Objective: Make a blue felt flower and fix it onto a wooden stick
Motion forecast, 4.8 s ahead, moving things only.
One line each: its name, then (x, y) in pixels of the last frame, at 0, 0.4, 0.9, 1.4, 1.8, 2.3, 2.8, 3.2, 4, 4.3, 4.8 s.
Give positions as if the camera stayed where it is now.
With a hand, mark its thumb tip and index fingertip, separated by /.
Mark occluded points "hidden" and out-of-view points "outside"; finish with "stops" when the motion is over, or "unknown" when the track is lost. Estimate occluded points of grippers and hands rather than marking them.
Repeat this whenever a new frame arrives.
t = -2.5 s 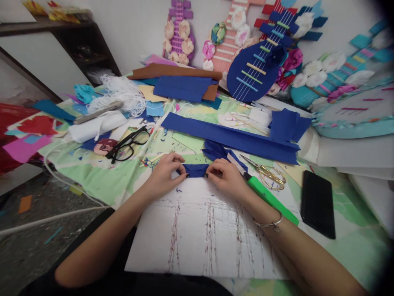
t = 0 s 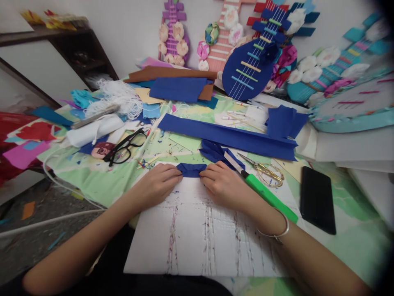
small folded blue felt piece: (191, 170) (192, 170) (194, 169) (198, 160) (200, 167) (202, 167) (203, 164) (203, 165) (205, 169) (200, 175) (201, 170)
left hand: (176, 183)/(185, 181) (173, 183)/(182, 181) (192, 174)/(188, 159) (190, 166)/(190, 164) (197, 173)/(197, 172) (203, 169)/(202, 170) (196, 165)/(201, 160) (193, 167)/(197, 165) (197, 162)/(191, 166) (201, 169)/(200, 163) (205, 172)/(201, 152)
right hand: (206, 182)/(202, 186) (208, 184)/(207, 189) (212, 183)/(208, 185) (210, 169)/(211, 162) (204, 173)/(205, 167) (205, 171)/(208, 168) (213, 169)/(210, 163) (216, 168)/(215, 165) (226, 161)/(224, 162) (202, 179)/(200, 164) (205, 170)/(206, 153)

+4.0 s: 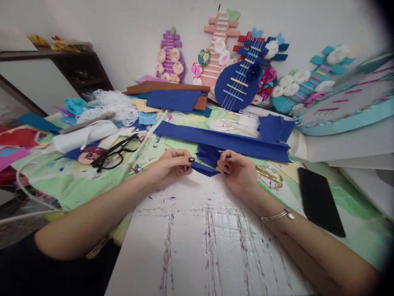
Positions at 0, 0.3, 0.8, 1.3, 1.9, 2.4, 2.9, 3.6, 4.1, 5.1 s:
small folded blue felt piece: (204, 169) (198, 176) (199, 171) (197, 163) (197, 165) (198, 164) (203, 161) (202, 167) (201, 169) (199, 163)
left hand: (195, 162)/(189, 166) (200, 169)/(198, 163) (203, 173)/(198, 153) (198, 167)/(197, 149) (197, 165)/(198, 165) (196, 165)/(195, 163) (195, 164)/(190, 161) (193, 171)/(204, 170) (194, 172)/(205, 165) (195, 166)/(195, 160)
right hand: (225, 160)/(223, 161) (200, 179)/(198, 165) (204, 169)/(204, 152) (210, 166)/(212, 163) (209, 166)/(211, 163) (212, 163)/(218, 162) (214, 162)/(221, 158) (213, 163)/(211, 164) (208, 169)/(208, 169) (213, 164)/(212, 163)

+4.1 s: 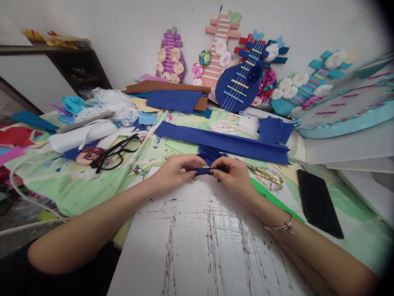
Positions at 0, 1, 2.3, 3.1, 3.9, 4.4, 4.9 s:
small folded blue felt piece: (203, 171) (201, 164) (201, 164) (207, 183) (203, 181) stops
small folded blue felt piece: (207, 156) (207, 156) (207, 156) (210, 159) (207, 175) (204, 173) (203, 176)
left hand: (196, 173)/(207, 167) (196, 167)/(197, 162) (193, 169)/(193, 158) (197, 177)/(202, 180) (195, 173)/(197, 174) stops
right hand: (209, 171)/(210, 170) (215, 166)/(214, 165) (214, 164)/(214, 164) (222, 162)/(219, 163) (208, 173)/(206, 174) (204, 185)/(201, 169) (205, 185)/(203, 175)

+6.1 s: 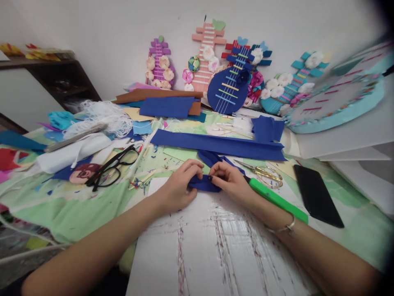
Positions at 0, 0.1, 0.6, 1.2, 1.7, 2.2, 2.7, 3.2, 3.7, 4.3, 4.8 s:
left hand: (191, 188)/(202, 182) (191, 191)/(201, 186) (200, 190)/(200, 192) (201, 194)/(201, 196) (194, 182)/(195, 184) (197, 187)/(198, 179) (194, 186)/(192, 178) (190, 182)/(190, 184) stops
right hand: (211, 180)/(212, 178) (211, 187)/(211, 185) (211, 183)/(211, 181) (211, 191)/(209, 190) (211, 184)/(210, 183) (214, 187)/(209, 185) (212, 187)/(209, 178) (214, 186)/(209, 178) (215, 186)/(212, 180) (215, 186)/(213, 181) (213, 186)/(213, 185)

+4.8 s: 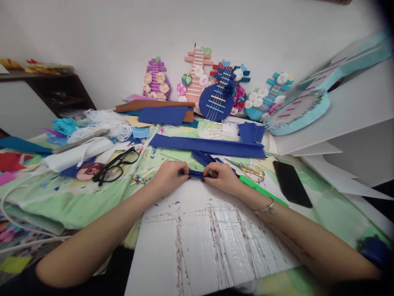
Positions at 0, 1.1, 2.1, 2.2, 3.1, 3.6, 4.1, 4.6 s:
small folded blue felt piece: (196, 173) (196, 173) (197, 171) (197, 172) (197, 178) (197, 178) (203, 177) (200, 176)
left hand: (185, 175)/(187, 177) (183, 175)/(185, 177) (192, 169)/(192, 168) (192, 169)/(192, 168) (192, 177)/(196, 177) stops
right hand: (206, 179)/(205, 177) (206, 173)/(205, 176) (204, 172)/(201, 168) (203, 172)/(197, 169) (202, 177)/(194, 178) (201, 177)/(195, 180) (214, 162)/(208, 161) (235, 170)/(235, 165)

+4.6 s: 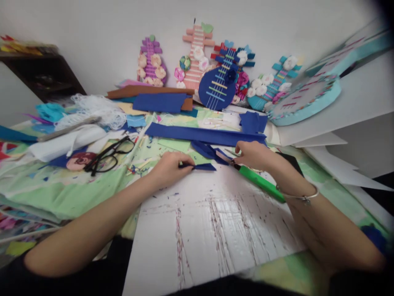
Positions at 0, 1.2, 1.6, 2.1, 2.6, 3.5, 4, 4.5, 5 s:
small folded blue felt piece: (200, 167) (194, 172) (195, 172) (194, 171) (195, 169) (203, 173) (199, 176) (192, 183) (192, 183)
small folded blue felt piece: (201, 166) (194, 171) (195, 171) (194, 170) (196, 169) (203, 172) (199, 176) (192, 182) (192, 182)
green utility knife: (257, 179) (248, 191) (247, 190) (248, 190) (238, 166) (222, 170) (211, 176) (209, 179) (209, 179)
left hand: (191, 167)/(196, 168) (187, 168)/(190, 170) (188, 167)/(190, 169) (189, 167)/(190, 168) (186, 166)/(188, 167) (193, 172)/(194, 174) (194, 174)/(195, 175) (180, 131)/(179, 130) (194, 138)/(193, 133)
right hand: (237, 160)/(238, 155) (228, 189)/(223, 179) (228, 180)/(221, 168) (239, 178)/(240, 170) (226, 160)/(227, 166) (210, 160)/(205, 153) (202, 169)/(198, 156) (209, 159)/(205, 157) (207, 148)/(207, 146)

